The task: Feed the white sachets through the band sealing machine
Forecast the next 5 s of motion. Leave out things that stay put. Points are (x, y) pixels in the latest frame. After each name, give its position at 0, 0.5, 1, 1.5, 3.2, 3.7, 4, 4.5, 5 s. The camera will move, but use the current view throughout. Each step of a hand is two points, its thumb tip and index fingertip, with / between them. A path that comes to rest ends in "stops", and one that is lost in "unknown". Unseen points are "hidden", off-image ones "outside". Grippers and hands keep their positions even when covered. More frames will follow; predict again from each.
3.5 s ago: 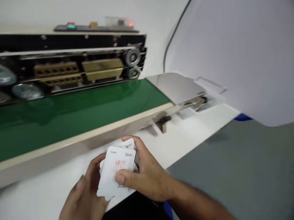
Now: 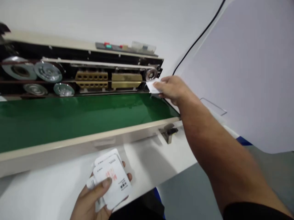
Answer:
white sachet with red print: (154, 86) (142, 88) (142, 88) (142, 88) (142, 88) (142, 88) hidden hidden hidden
white sachet with red print: (113, 180) (112, 177) (124, 168) (130, 157) (162, 133) (161, 86) (148, 88) stops
white sachet with red print: hidden hidden hidden hidden hidden hidden (114, 184) (127, 166) (131, 177)
stack of white sachets with red print: (109, 180) (104, 176) (106, 179) (109, 178) hidden hidden (110, 184) (105, 183) (105, 176)
left hand: (109, 176)/(107, 166) (105, 170)/(106, 154) (104, 167)/(105, 159) (110, 168)/(102, 157) unknown
right hand: (156, 85)/(158, 83) (112, 183)/(120, 152) (126, 169)/(123, 166) (138, 157)/(139, 147) (162, 133)/(163, 120) (162, 85)/(161, 84) (155, 93)/(161, 83) (124, 168)/(124, 160) (139, 169)/(131, 159)

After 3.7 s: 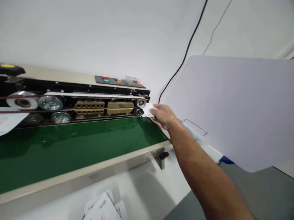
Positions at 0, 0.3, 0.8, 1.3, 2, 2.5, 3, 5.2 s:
white sachet with red print: (148, 110) (137, 114) (137, 114) (137, 114) (137, 114) (137, 114) (137, 114) hidden
white sachet with red print: hidden outside (117, 198) (121, 213) (124, 189) (157, 113) (141, 108) (82, 113)
white sachet with red print: hidden hidden hidden hidden hidden hidden outside (141, 111)
stack of white sachets with red print: hidden outside outside (92, 215) hidden hidden (99, 213) outside
right hand: (148, 109)/(148, 108) (143, 120)/(148, 111) (114, 202)/(114, 190) (130, 201)/(122, 189) (128, 188)/(134, 163) (161, 113)/(164, 107) (144, 109)/(149, 102) (143, 111)/(143, 111)

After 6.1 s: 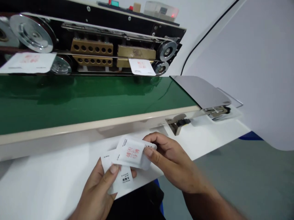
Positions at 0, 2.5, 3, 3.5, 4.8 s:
white sachet with red print: (134, 152) (163, 125) (182, 67) (173, 61) (173, 61)
stack of white sachets with red print: (117, 173) hidden hidden hidden (127, 168)
right hand: (144, 147)/(142, 147) (170, 125)/(168, 111) (186, 63)/(187, 62) (180, 69)/(194, 54) (135, 157)/(140, 153)

